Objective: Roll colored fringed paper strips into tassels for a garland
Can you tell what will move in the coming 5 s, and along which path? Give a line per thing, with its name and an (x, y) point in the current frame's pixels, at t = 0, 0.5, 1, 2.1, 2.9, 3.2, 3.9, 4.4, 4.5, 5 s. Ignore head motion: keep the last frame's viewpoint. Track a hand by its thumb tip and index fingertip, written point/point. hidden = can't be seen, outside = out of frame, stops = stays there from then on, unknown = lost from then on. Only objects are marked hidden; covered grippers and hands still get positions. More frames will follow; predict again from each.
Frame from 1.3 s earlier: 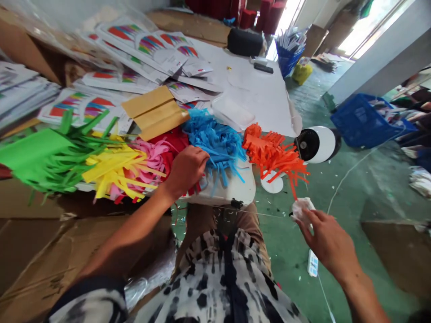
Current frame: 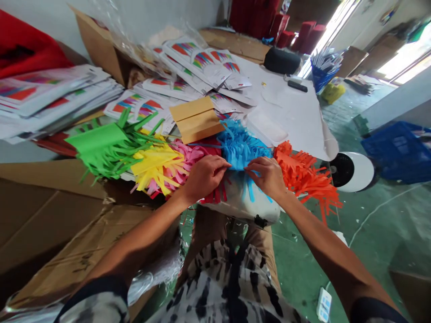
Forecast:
blue fringed paper sheet: hidden (247, 141) (287, 86) (375, 141) (394, 146) (365, 163) (322, 223) (318, 270) (320, 258) (335, 213)
stack of blue fringed paper: (241, 153) (250, 160) (252, 150) (252, 150) (252, 159) (253, 156) (248, 155) stops
left hand: (226, 168)/(232, 168) (238, 152)/(237, 143) (236, 151)/(245, 142) (244, 171)/(255, 171) (241, 148)/(249, 129) (249, 154)/(258, 142) (338, 202)/(317, 201) (337, 266)/(320, 256) (323, 272)/(311, 257) (299, 218)/(290, 215)
right hand: (247, 169)/(244, 170) (258, 132)/(258, 133) (323, 51)/(318, 65) outside/(421, 122) outside outside/(414, 154) (357, 204)/(345, 206) (337, 262)/(323, 247) (344, 262)/(329, 245) (390, 221)/(365, 215)

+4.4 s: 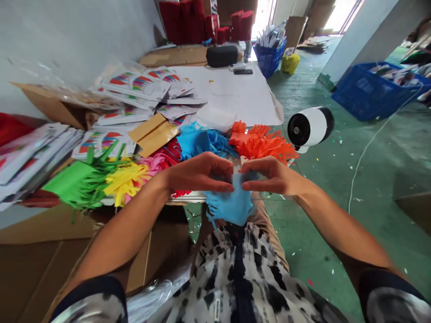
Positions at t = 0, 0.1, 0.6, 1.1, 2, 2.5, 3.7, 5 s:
blue fringed paper sheet: (231, 201) (233, 193) (241, 158) (227, 186) (229, 184) (229, 183) (232, 187) (228, 186)
left hand: (237, 192)/(232, 191) (233, 201)/(234, 196) (224, 174)/(221, 175) (214, 206)/(221, 181) (217, 183)/(216, 185) (218, 181)/(222, 172) (230, 204)/(236, 193) (215, 186)/(212, 188)
right hand: (241, 190)/(242, 186) (241, 187)/(241, 182) (262, 146)/(256, 151) (239, 196)/(230, 193) (240, 181)/(245, 182) (238, 178)/(245, 181) (238, 199)/(232, 191) (239, 181)/(246, 185)

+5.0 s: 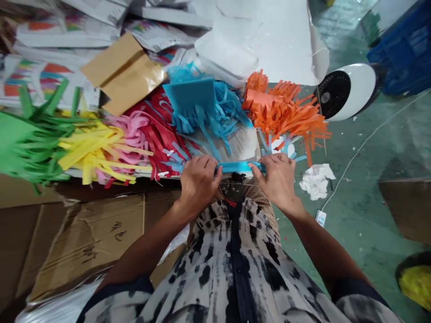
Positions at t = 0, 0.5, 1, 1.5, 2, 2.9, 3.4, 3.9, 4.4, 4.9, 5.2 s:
left hand: (220, 166)/(215, 168) (212, 176)/(226, 175) (235, 173)/(240, 170) (234, 168)/(235, 168) (225, 168)/(225, 170) (216, 170)/(226, 171) (236, 167)/(236, 168) (235, 165)/(233, 165) (233, 165)/(230, 165) (225, 162)/(222, 164) (224, 162)/(223, 160)
right hand: (251, 162)/(258, 167) (259, 178)/(249, 173) (256, 174)/(251, 168) (246, 171)/(245, 167) (254, 166)/(253, 166) (257, 172)/(247, 170) (253, 167)/(249, 168) (247, 164)/(247, 164) (248, 163)/(247, 164) (249, 159)/(252, 162) (248, 158)/(252, 161)

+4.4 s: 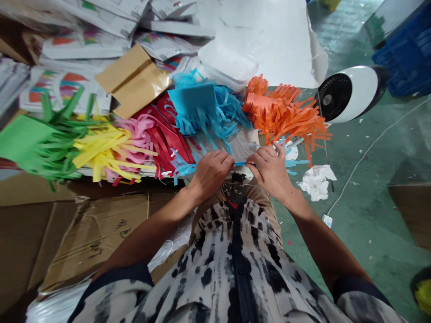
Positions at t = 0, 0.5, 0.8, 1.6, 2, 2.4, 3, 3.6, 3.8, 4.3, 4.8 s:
blue fringed paper sheet: (240, 164) (237, 163) (236, 163) (233, 182) (237, 198) (233, 202) (207, 185) (201, 171) (202, 168) (200, 169) (197, 178)
left hand: (234, 165)/(230, 166) (225, 162)/(222, 164) (224, 162)/(224, 161) (229, 191)/(234, 187) (240, 198)/(241, 194) (243, 194)/(235, 189) (200, 157)/(192, 159) (209, 146)/(204, 150) (214, 147)/(210, 148) (203, 148)/(205, 151) (195, 158)/(198, 159)
right hand: (248, 163)/(247, 164) (249, 160)/(252, 162) (248, 159)/(252, 161) (240, 186)/(231, 182) (249, 192)/(235, 194) (239, 178)/(239, 183) (231, 189)/(221, 176) (215, 88)/(213, 95) (234, 63)/(234, 65) (236, 79)/(234, 80) (211, 105)/(213, 111)

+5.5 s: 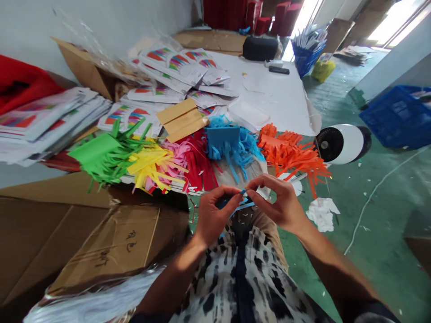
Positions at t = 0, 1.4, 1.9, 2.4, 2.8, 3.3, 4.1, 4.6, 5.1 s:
blue fringed paper sheet: (237, 200) (244, 207) (260, 195) (323, 106) (285, 139) stops
left hand: (243, 196)/(242, 197) (256, 203)/(246, 196) (266, 197)/(262, 206) (219, 138)/(218, 128) (217, 132)/(216, 132) (222, 132)/(221, 134) (217, 147)/(212, 148) (220, 153)/(217, 152) (216, 164)/(219, 159)
right hand: (248, 193)/(248, 194) (261, 200)/(261, 201) (272, 191)/(272, 196) (328, 128)/(323, 122) (277, 157)/(271, 151) (235, 140)/(231, 130) (226, 142)/(226, 145) (313, 200)/(317, 190) (313, 194)/(315, 195)

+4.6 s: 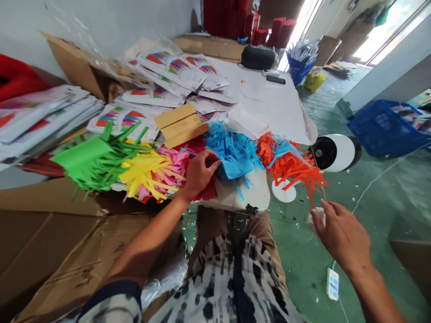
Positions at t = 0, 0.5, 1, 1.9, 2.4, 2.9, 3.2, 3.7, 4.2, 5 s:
crumpled white tissue: (317, 218) (317, 218) (317, 218) (320, 218) (324, 216) (320, 213) (309, 216) (293, 211) stops
left hand: (220, 161)/(217, 160) (216, 173)/(220, 167) (210, 172)/(214, 168) (223, 182)/(236, 174) (226, 173)/(227, 171) (216, 179)/(231, 169) (225, 178)/(234, 171) (224, 165)/(229, 166) (214, 148)/(217, 146) (216, 148)/(221, 141)
right hand: (312, 211)/(316, 200) (313, 205)/(314, 205) (238, 171)/(236, 174) (320, 224)/(320, 214) (329, 209)/(324, 219) (318, 212)/(315, 210) (311, 206)/(314, 207) (241, 174)/(244, 167) (234, 145)/(233, 147) (229, 139)/(228, 138)

